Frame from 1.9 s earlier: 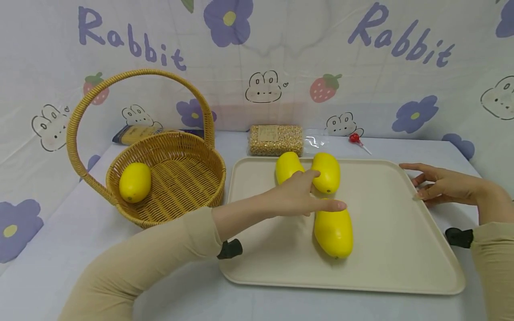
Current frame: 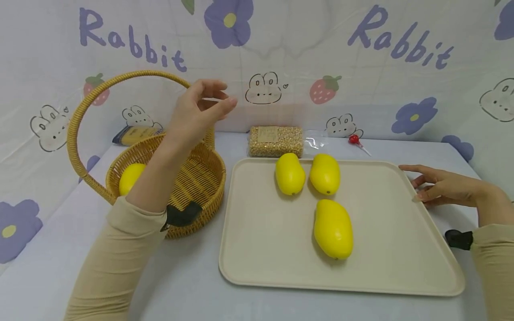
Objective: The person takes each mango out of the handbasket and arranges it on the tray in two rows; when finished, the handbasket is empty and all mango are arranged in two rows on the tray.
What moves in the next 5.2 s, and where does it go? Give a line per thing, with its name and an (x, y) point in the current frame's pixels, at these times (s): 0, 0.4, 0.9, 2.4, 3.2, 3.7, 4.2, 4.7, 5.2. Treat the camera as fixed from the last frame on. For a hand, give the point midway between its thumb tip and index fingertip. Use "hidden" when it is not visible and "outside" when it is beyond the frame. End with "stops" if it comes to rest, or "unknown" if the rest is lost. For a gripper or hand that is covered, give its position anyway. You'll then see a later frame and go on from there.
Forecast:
yellow mango: (132, 178) (132, 178) (132, 178) (132, 178) (163, 178) (176, 176) (182, 177) (186, 179) (189, 175)
left hand: (238, 101) (219, 108) (196, 107) (180, 143) (186, 157) (188, 164) (199, 163) (205, 165) (209, 162)

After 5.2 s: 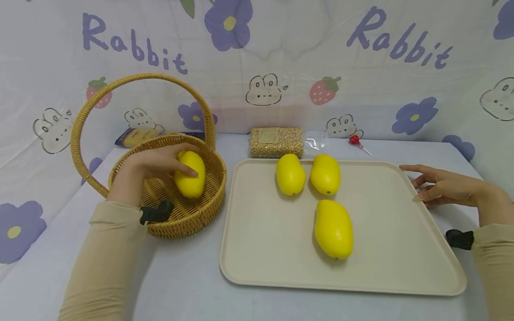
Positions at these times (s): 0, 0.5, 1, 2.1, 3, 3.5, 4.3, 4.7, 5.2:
yellow mango: (190, 174) (203, 160) (229, 155) (270, 171) (289, 199) (293, 215) (297, 231) stops
left hand: (210, 164) (218, 149) (242, 141) (279, 154) (296, 183) (299, 198) (302, 213) (299, 208) (297, 209)

